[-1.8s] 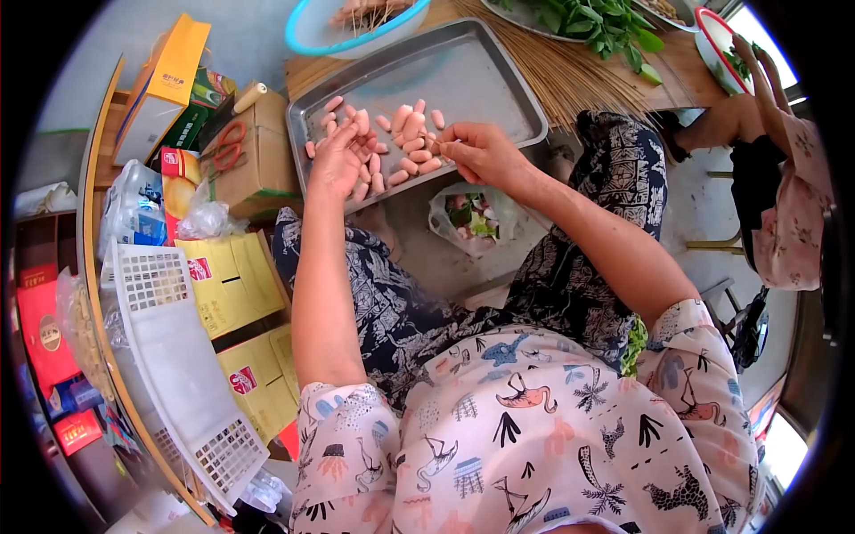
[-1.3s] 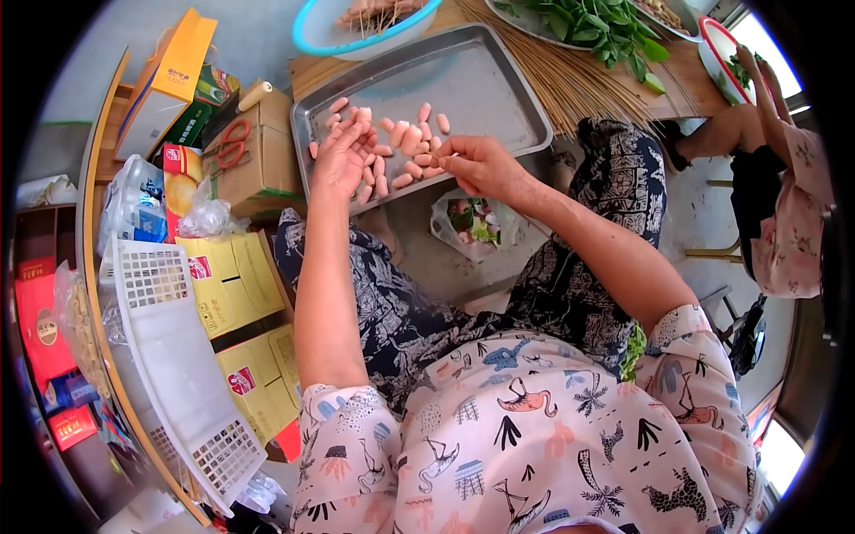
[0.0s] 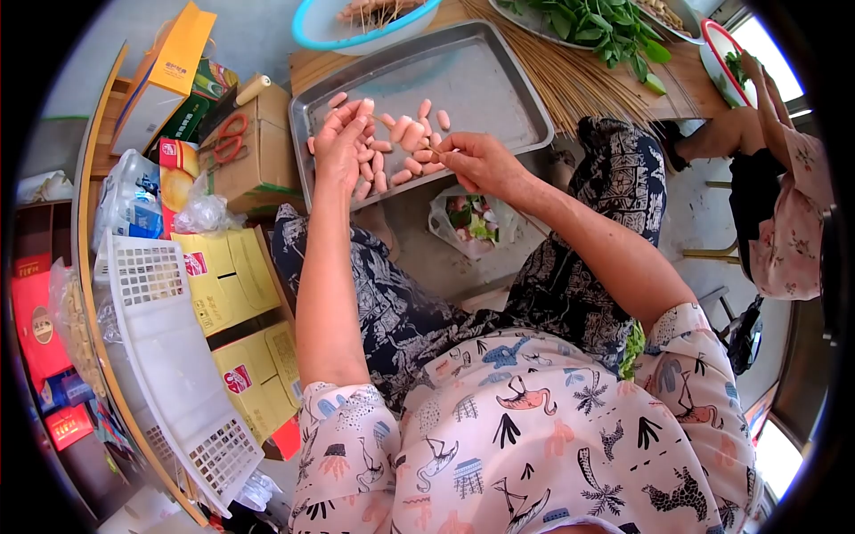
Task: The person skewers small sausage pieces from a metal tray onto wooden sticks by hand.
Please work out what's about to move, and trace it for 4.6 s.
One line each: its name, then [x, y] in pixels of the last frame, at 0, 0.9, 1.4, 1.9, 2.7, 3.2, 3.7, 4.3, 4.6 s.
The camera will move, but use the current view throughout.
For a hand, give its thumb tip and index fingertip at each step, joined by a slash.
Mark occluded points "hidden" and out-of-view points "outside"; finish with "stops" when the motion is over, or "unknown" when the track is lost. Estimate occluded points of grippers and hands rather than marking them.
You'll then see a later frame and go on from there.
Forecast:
small pink sausage: [365, 111] [372, 108] [386, 107] [380, 105] [380, 109] [385, 109] [398, 104] [401, 111] [389, 126]
small pink sausage: hidden hidden hidden hidden hidden hidden hidden [373, 147] [355, 118]
left hand: [366, 114]/[362, 101] [377, 111]/[372, 101] [383, 117]/[383, 101] [376, 103]/[389, 107] [395, 113]/[400, 115] [380, 105]/[397, 111] [382, 173]/[373, 174] [384, 137]/[383, 142] [348, 121]/[356, 119]
right hand: [443, 156]/[438, 165] [438, 153]/[433, 162] [435, 147]/[433, 157] [433, 143]/[428, 152] [432, 147]/[422, 155] [433, 148]/[428, 155] [446, 139]/[441, 147] [449, 146]/[445, 154] [440, 157]/[435, 164]

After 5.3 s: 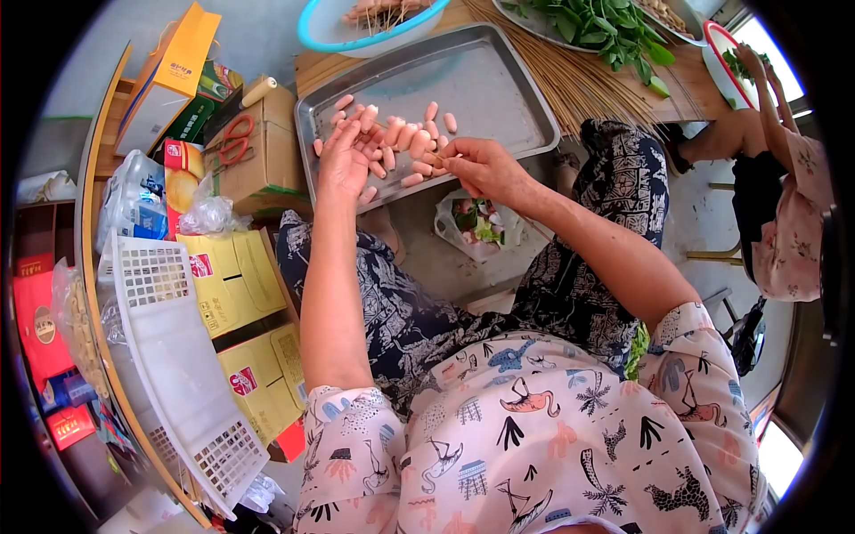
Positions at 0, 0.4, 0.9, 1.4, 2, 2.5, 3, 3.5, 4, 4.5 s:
wooden skewer with sausages: [437, 155] [438, 154] [441, 152] [443, 151] [447, 136] [463, 105] [458, 92] [390, 17] [390, 10] [385, 11]
small pink sausage: [394, 131] [395, 128] [392, 126] [391, 125] [399, 103] [469, 42] [484, 26] outside hidden hidden
small pink sausage: [367, 117] [373, 115] [373, 114] [380, 116] [389, 95] [467, 30] [482, 13] outside hidden hidden
left hand: [356, 120]/[360, 107] [365, 122]/[361, 104] [365, 119]/[367, 109] [366, 115]/[378, 117] [391, 120]/[407, 119] [496, 204]/[503, 198] [498, 194]/[501, 187] [408, 49]/[413, 49] [418, 14]/[418, 14] [371, 102]/[371, 91]
right hand: [445, 163]/[437, 168] [445, 161]/[437, 164] [448, 160]/[440, 166] [446, 158]/[441, 167] [450, 141]/[439, 148] [479, 97]/[472, 101] [497, 93]/[485, 92] [509, 102]/[494, 96] [538, 89]/[522, 83] [626, 59]/[610, 54]

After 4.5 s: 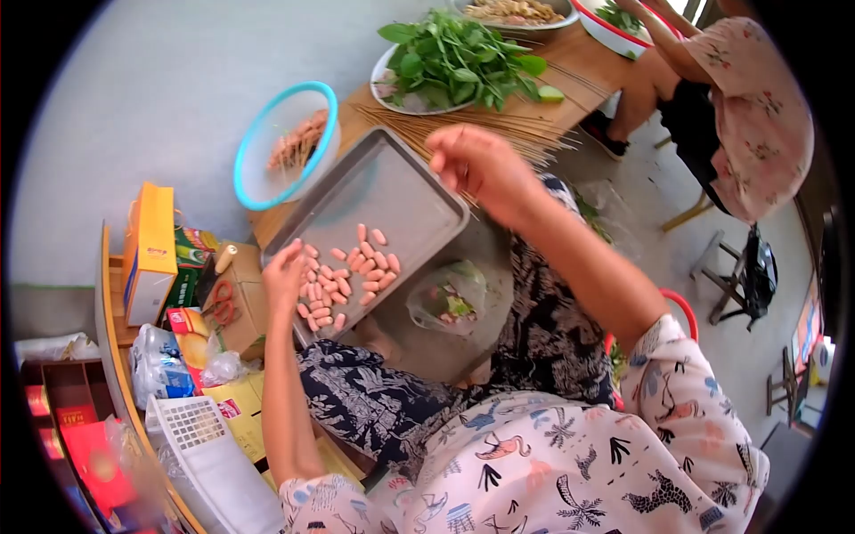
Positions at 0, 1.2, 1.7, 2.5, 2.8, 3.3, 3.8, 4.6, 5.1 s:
wooden skewer: hidden hidden [492, 155] [356, 326] [362, 284] [374, 292] [363, 297] stops
small pink sausage: hidden hidden hidden hidden hidden [310, 319] [288, 285] [296, 277] [298, 275]
left hand: [302, 257]/[300, 246] [314, 294]/[314, 284] [305, 289]/[306, 280] [295, 299]/[307, 289] [296, 299]/[299, 297] [324, 328]/[322, 314] [282, 285]/[288, 275] [296, 284]/[295, 264] [299, 282]/[298, 265]
right hand: [449, 138]/[434, 144] [523, 171]/[522, 171] [493, 147]/[485, 154] [359, 330]/[358, 333] [367, 283]/[367, 287] [371, 287]/[377, 293] [370, 300]/[379, 306] [367, 295]/[367, 303] [367, 295]/[368, 304]

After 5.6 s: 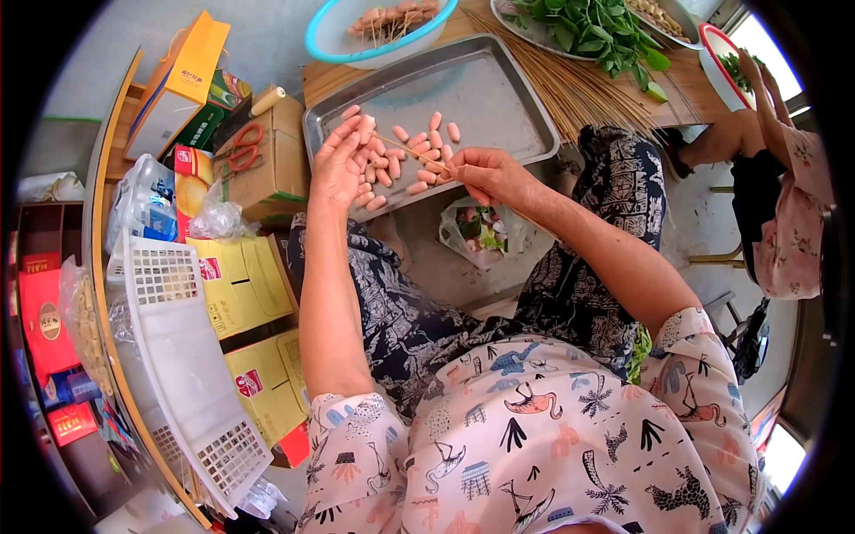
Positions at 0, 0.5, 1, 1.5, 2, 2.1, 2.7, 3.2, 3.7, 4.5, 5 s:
small pink sausage: [366, 128] [368, 128] [372, 128] [404, 137] [418, 133] [418, 134] [424, 145] stops
small pink sausage: hidden hidden hidden hidden hidden [380, 176] [370, 133] [364, 129] [367, 128] [373, 130] [386, 130]
left hand: [357, 133]/[362, 120] [358, 133]/[360, 118] [364, 135]/[366, 115] [393, 138]/[387, 119] [388, 177]/[391, 171] [387, 179]/[389, 174] [371, 138]/[373, 129] [358, 133]/[364, 127] [360, 134]/[366, 126] [363, 134]/[365, 116] [376, 131]/[387, 125]
right hand: [454, 171]/[445, 181] [452, 170]/[444, 181] [443, 175]/[440, 183] [436, 163]/[430, 171] [443, 154]/[447, 168] [443, 154]/[449, 169] [453, 168]/[454, 179] [446, 174]/[443, 182] stops

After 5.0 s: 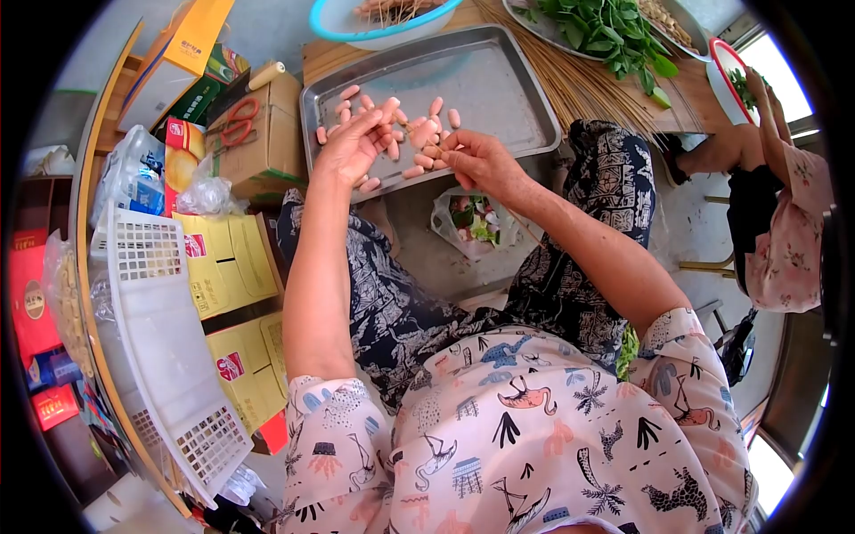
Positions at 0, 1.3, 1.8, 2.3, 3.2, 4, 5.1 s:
wooden skewer: [449, 154] [464, 141] [457, 155] stops
small pink sausage: [423, 132] [442, 119] [431, 135] [428, 137] [428, 136] [429, 130] [425, 137]
small pink sausage: [387, 109] [428, 112] [417, 129] [414, 130] [414, 130] [415, 125] [412, 132]
small pink sausage: hidden [387, 140] [376, 109] [379, 108] [389, 111] [406, 114] [399, 124]
left hand: [377, 110]/[388, 105] [394, 150]/[395, 144] [364, 111]/[370, 101] [368, 112]/[372, 96] [376, 114]/[377, 103] [393, 116]/[395, 107] [360, 112]/[365, 106]
right hand: [442, 158]/[444, 164] [460, 137]/[458, 147] [453, 155]/[453, 166] [447, 157]/[448, 164] [442, 157]/[450, 166] [447, 151]/[445, 158] [444, 159]/[447, 167]

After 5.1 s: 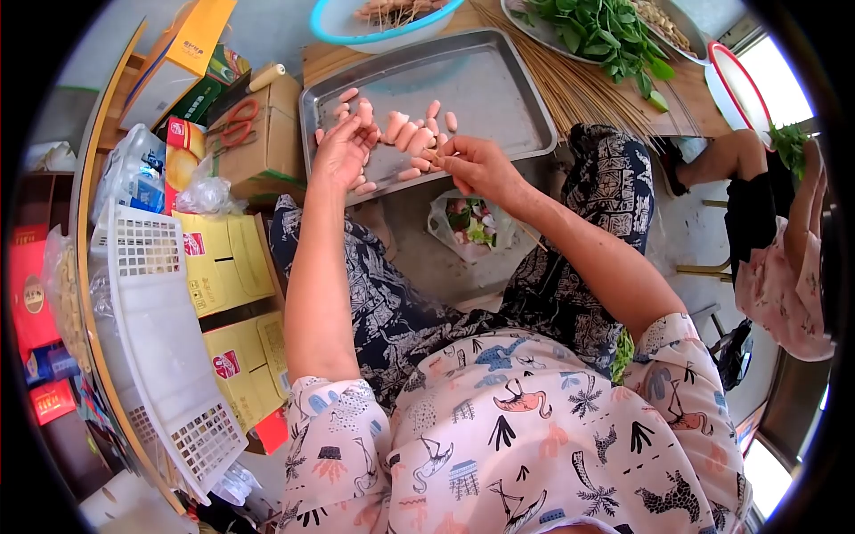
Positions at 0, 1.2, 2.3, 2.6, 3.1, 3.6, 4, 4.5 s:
small pink sausage: [365, 113] [377, 116] [384, 113] [386, 114] [380, 111] stops
left hand: [357, 115]/[362, 108] [363, 114]/[373, 106] [384, 110]/[396, 116] [387, 113]/[399, 116] [387, 112]/[395, 114] [402, 124]/[395, 116] [402, 121]/[399, 116] [389, 108]/[386, 123]

